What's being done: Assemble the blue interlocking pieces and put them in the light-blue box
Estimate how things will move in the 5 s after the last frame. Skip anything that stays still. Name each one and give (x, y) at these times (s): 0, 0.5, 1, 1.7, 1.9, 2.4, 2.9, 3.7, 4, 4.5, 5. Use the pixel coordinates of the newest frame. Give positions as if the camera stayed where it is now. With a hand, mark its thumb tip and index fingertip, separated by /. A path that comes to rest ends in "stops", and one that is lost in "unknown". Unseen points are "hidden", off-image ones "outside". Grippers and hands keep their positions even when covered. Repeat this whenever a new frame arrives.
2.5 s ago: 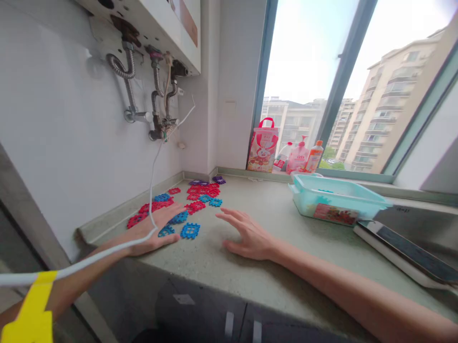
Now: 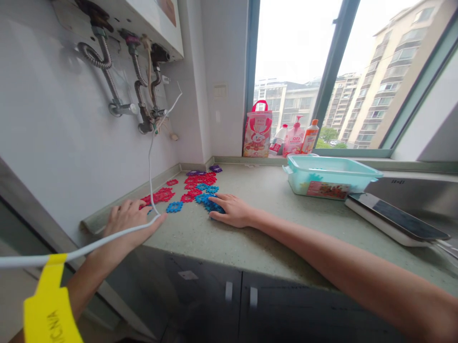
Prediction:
blue interlocking square piece: hidden hidden hidden (224, 193) (224, 193) (225, 194) (228, 193) (234, 190) (240, 192) (247, 197) (248, 198)
blue interlocking square piece: hidden hidden hidden (224, 182) (224, 182) (224, 182) (224, 182) (224, 182) (243, 192) (248, 199) (248, 200)
blue interlocking square piece: hidden hidden hidden (228, 208) (228, 208) (229, 210) (249, 214) stops
blue interlocking square piece: hidden hidden (236, 211) (257, 231) stops
left hand: (164, 216)/(152, 213) (216, 220)/(223, 205) (210, 181)/(204, 185) (220, 187)/(220, 179) (217, 186)/(214, 178) (232, 201)/(230, 191) (253, 201)/(246, 197) (236, 196)/(234, 188) (242, 197)/(240, 188) (247, 203)/(243, 196) (248, 207)/(249, 197)
right hand: (209, 216)/(206, 200) (221, 196)/(223, 187) (222, 204)/(221, 189) (230, 197)/(231, 189) (230, 197)/(231, 189) (246, 204)/(244, 195) (265, 201)/(257, 191) (261, 205)/(258, 203) (259, 207)/(264, 204) (261, 207)/(259, 200) (253, 202)/(251, 201)

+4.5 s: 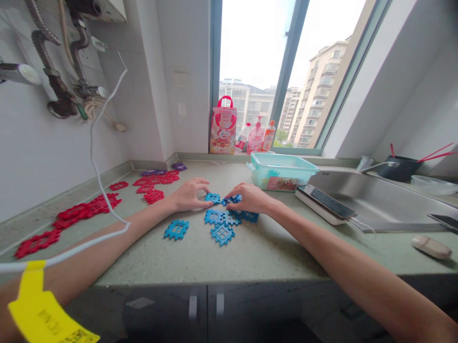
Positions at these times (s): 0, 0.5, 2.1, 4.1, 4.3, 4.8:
left hand: (212, 204)/(209, 196) (214, 208)/(215, 197) (193, 195)/(181, 195) (231, 220)/(230, 190) (219, 202)/(211, 178) (192, 191)/(181, 192)
right hand: (227, 207)/(225, 200) (218, 202)/(217, 201) (232, 201)/(236, 194) (199, 231)/(196, 203) (209, 215)/(210, 188) (233, 192)/(245, 194)

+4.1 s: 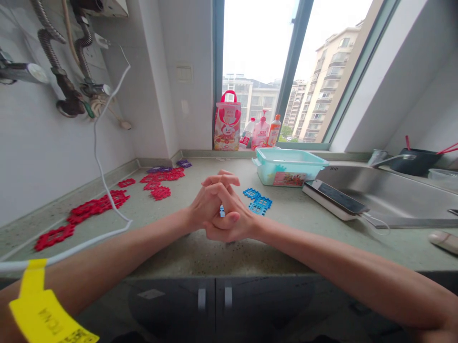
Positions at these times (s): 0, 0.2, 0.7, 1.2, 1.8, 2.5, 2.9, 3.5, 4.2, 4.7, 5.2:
blue interlocking square piece: (184, 224) (184, 224) (184, 224) (184, 224) (184, 224) (202, 226) (203, 217) (220, 186) (221, 193) (236, 181) hidden
blue interlocking square piece: (220, 192) (220, 192) (220, 192) (220, 192) (220, 192) (220, 192) (220, 192) (220, 192) (221, 195) (236, 183) hidden
left hand: (237, 215)/(236, 185) (225, 197)/(216, 173) (198, 187)/(187, 188) (212, 194)/(212, 175) (214, 191)/(210, 176) (207, 183)/(207, 182) (206, 183)/(208, 183) (207, 184)/(207, 182) stops
right hand: (206, 225)/(202, 198) (215, 210)/(216, 183) (239, 187)/(251, 189) (244, 188)/(245, 189) (228, 206)/(228, 176) (199, 230)/(202, 224) (209, 219)/(203, 210) (221, 192)/(220, 186) (225, 200)/(220, 193) (241, 187)/(234, 182) (286, 147)/(287, 152)

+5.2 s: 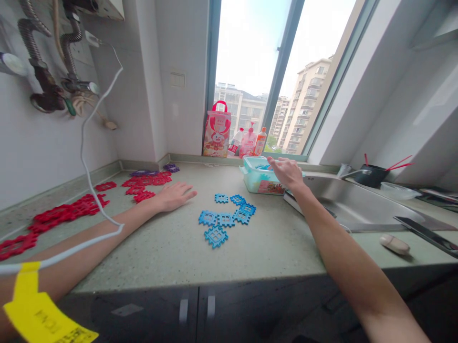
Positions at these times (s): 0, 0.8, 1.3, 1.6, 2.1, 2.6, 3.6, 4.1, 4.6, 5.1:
blue interlocking square piece: (221, 198) (221, 198) (221, 198) (222, 198) (221, 198) (208, 211) (267, 159) hidden hidden hidden
blue interlocking square piece: (208, 218) (208, 218) (208, 218) (208, 218) (208, 218) (208, 218) (267, 160) hidden hidden hidden
blue interlocking square piece: (238, 200) (237, 191) (224, 196) (222, 195) (221, 196) (208, 208) (266, 157) hidden hidden hidden
blue interlocking square piece: (247, 210) (247, 210) (247, 210) (247, 210) (247, 210) (247, 210) (247, 210) (247, 210) (250, 209) (245, 197)
right hand: (270, 158)/(271, 162) (234, 196)/(234, 188) (227, 203)/(228, 193) (224, 202)/(226, 195) (221, 201)/(223, 194) (213, 217)/(213, 207) (264, 164)/(269, 159) (266, 162)/(275, 155) (257, 207)/(259, 207) (251, 195)/(253, 197)

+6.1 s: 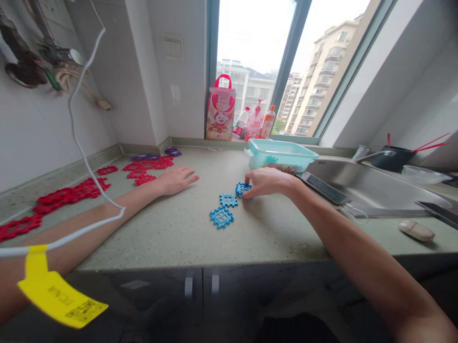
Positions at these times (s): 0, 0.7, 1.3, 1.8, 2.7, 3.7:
blue interlocking square piece: (228, 200) (229, 197) (219, 214) (285, 133) hidden hidden
blue interlocking square piece: (221, 217) (221, 217) (222, 217) (284, 136) hidden hidden
blue interlocking square piece: (243, 188) (229, 193) (222, 209) (285, 130) hidden hidden
blue interlocking square piece: (243, 192) (225, 196) (210, 214) (286, 131) hidden hidden
bunch of red interlocking pieces: (57, 199) (57, 199) (57, 199) (57, 199) (83, 191) (196, 182)
bunch of red interlocking pieces: (147, 169) (147, 169) (147, 169) (147, 169) (147, 169) (204, 168)
left hand: (199, 177)/(196, 172) (200, 177)/(196, 172) (200, 177)/(196, 172) (199, 177)/(195, 172) (93, 204)/(108, 172) (200, 184)/(200, 172)
right hand: (244, 196)/(247, 188) (232, 205)/(228, 193) (227, 227)/(218, 211) (277, 140)/(288, 133) (252, 155)/(248, 147) (221, 192)/(212, 175)

